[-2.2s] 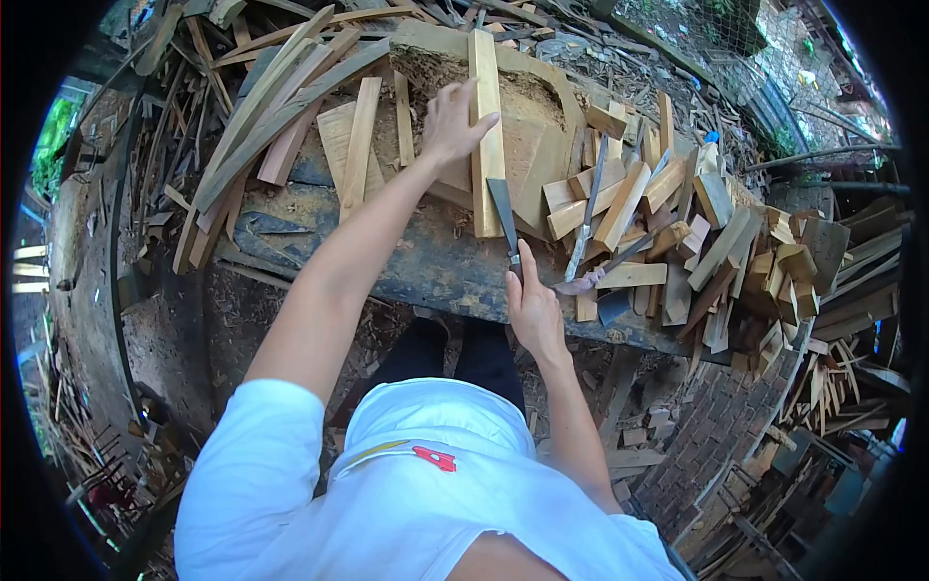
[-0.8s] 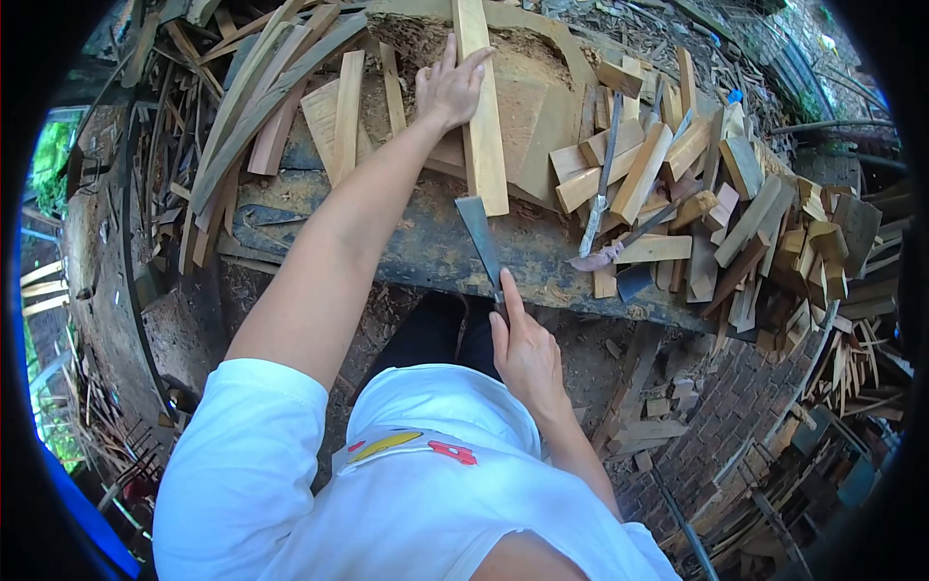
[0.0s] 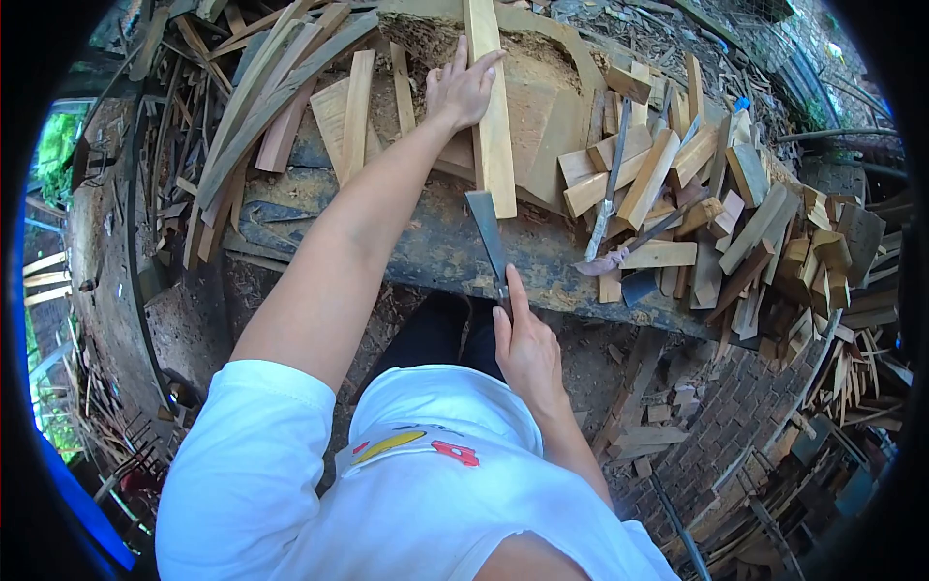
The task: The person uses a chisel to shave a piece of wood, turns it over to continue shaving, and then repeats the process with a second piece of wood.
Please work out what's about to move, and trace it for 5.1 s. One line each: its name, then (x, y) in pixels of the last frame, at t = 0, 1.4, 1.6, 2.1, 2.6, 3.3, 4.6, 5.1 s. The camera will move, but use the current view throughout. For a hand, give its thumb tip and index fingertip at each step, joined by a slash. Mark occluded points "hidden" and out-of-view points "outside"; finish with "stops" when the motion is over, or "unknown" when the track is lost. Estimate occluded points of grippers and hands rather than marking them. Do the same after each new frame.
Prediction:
wide-bladed steel chisel: (496, 259) (501, 253) (501, 244) (503, 257) (511, 282) (514, 273) (513, 230) (514, 225)
right hand: (502, 316)/(520, 271) (506, 307)/(522, 261) (508, 296)/(524, 251) (511, 309)/(526, 263) (514, 333)/(532, 288) (516, 330)/(527, 284) (515, 285)/(528, 238) (517, 281)/(528, 233)

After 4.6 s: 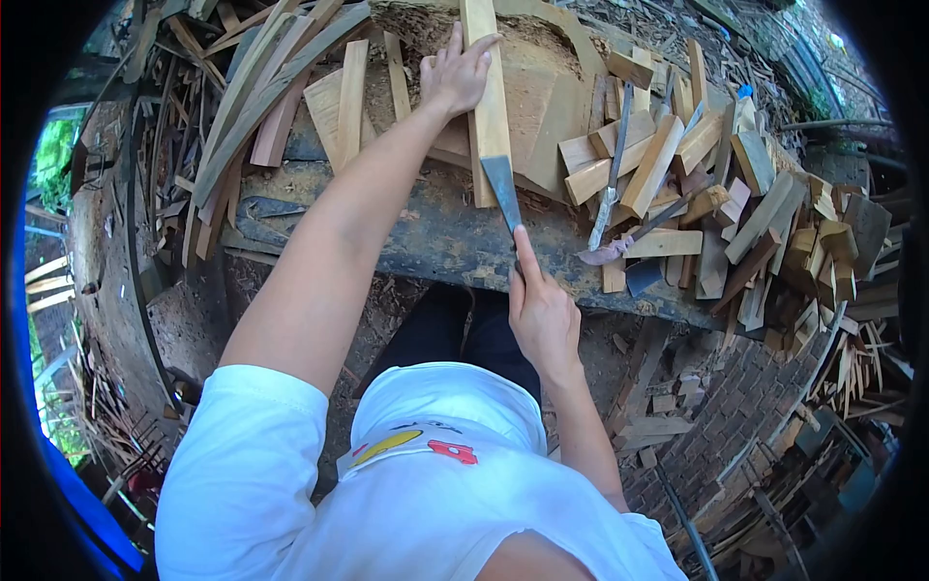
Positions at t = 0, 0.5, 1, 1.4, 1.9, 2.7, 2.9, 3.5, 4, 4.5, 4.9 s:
wide-bladed steel chisel: (512, 219) (513, 214) (512, 225) (509, 217) (509, 220) (508, 233) (502, 184) (509, 228) (512, 204) (499, 182) (500, 185)
right hand: (516, 276)/(528, 227) (518, 273)/(528, 222) (517, 281)/(526, 228) (518, 280)/(523, 226) (518, 285)/(523, 232) (508, 287)/(519, 236) (505, 249)/(517, 197) (514, 286)/(524, 238) (516, 262)/(524, 210) (507, 247)/(515, 194) (506, 247)/(514, 193)

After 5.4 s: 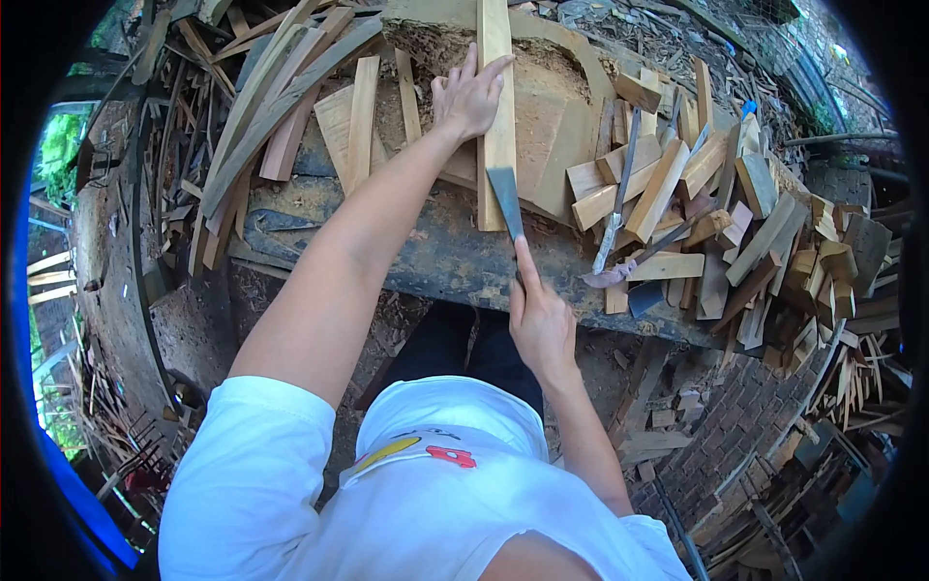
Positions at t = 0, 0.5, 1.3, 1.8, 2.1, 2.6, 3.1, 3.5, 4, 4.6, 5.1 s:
long pale wooden plank: (499, 113) (500, 115) (489, 114) (399, 198) (485, 209) (496, 194) (498, 192) (502, 191) hidden hidden hidden
wide-bladed steel chisel: (515, 229) (520, 226) (612, 263) (612, 273) (566, 253) (548, 213) (522, 161) (529, 156) stops
left hand: (497, 80)/(508, 58) (499, 82)/(510, 59) (480, 73)/(500, 72) (411, 231)/(387, 206) (518, 230)/(473, 210) (499, 204)/(467, 169) (486, 134)/(474, 102) (506, 132)/(471, 98) unknown
right hand: (516, 287)/(527, 238) (521, 283)/(532, 235) (596, 309)/(617, 273) (598, 316)/(623, 282) (556, 304)/(578, 262) (538, 266)/(562, 221) (519, 222)/(527, 171) (527, 213)/(532, 166) (532, 209)/(542, 165) stops

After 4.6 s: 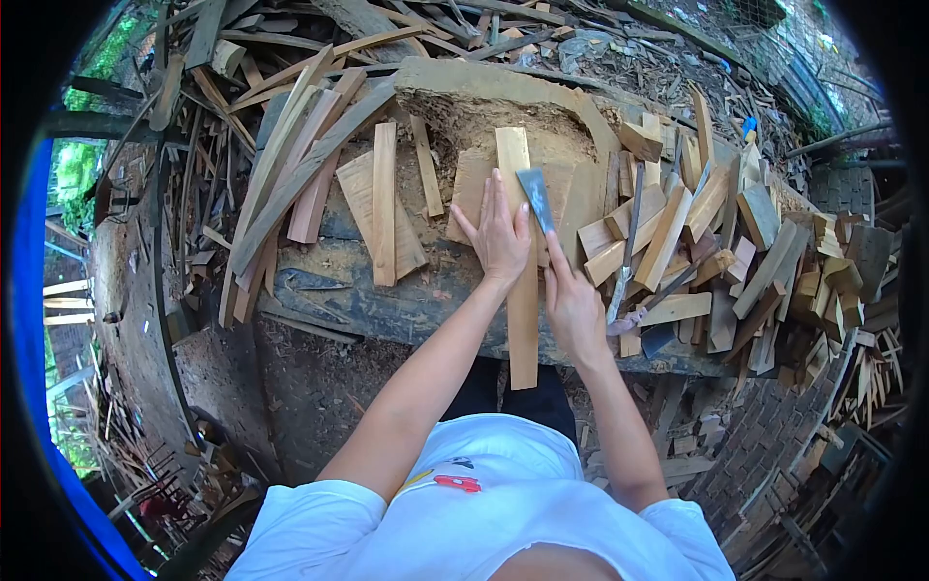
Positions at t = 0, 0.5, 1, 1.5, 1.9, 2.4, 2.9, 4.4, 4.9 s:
wide-bladed steel chisel: (546, 225) (544, 226) (544, 229) (545, 217) (540, 192) (536, 184) (543, 218) (538, 198) (533, 164)
right hand: (547, 269)/(554, 230) (548, 275)/(554, 236) (548, 277)/(555, 237) (552, 267)/(556, 228) (544, 238)/(548, 200) (543, 238)/(546, 198) (549, 265)/(552, 228) (544, 242)/(546, 204) (539, 208)/(542, 175)

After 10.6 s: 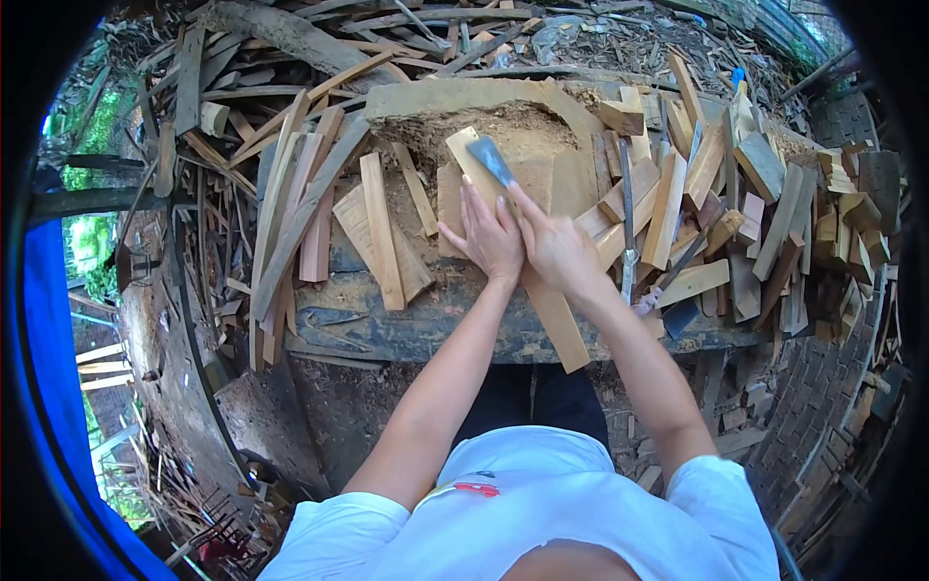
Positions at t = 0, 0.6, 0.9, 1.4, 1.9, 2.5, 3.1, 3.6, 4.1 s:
wide-bladed steel chisel: (507, 179) (506, 176) (508, 180) (501, 169) (506, 176) (505, 171) (492, 153) (498, 162) (491, 158)
right hand: (521, 220)/(515, 187) (519, 210)/(514, 180) (525, 219)/(519, 189) (516, 210)/(512, 178) (524, 215)/(518, 184) (522, 212)/(514, 180) (513, 197)/(504, 166) stops

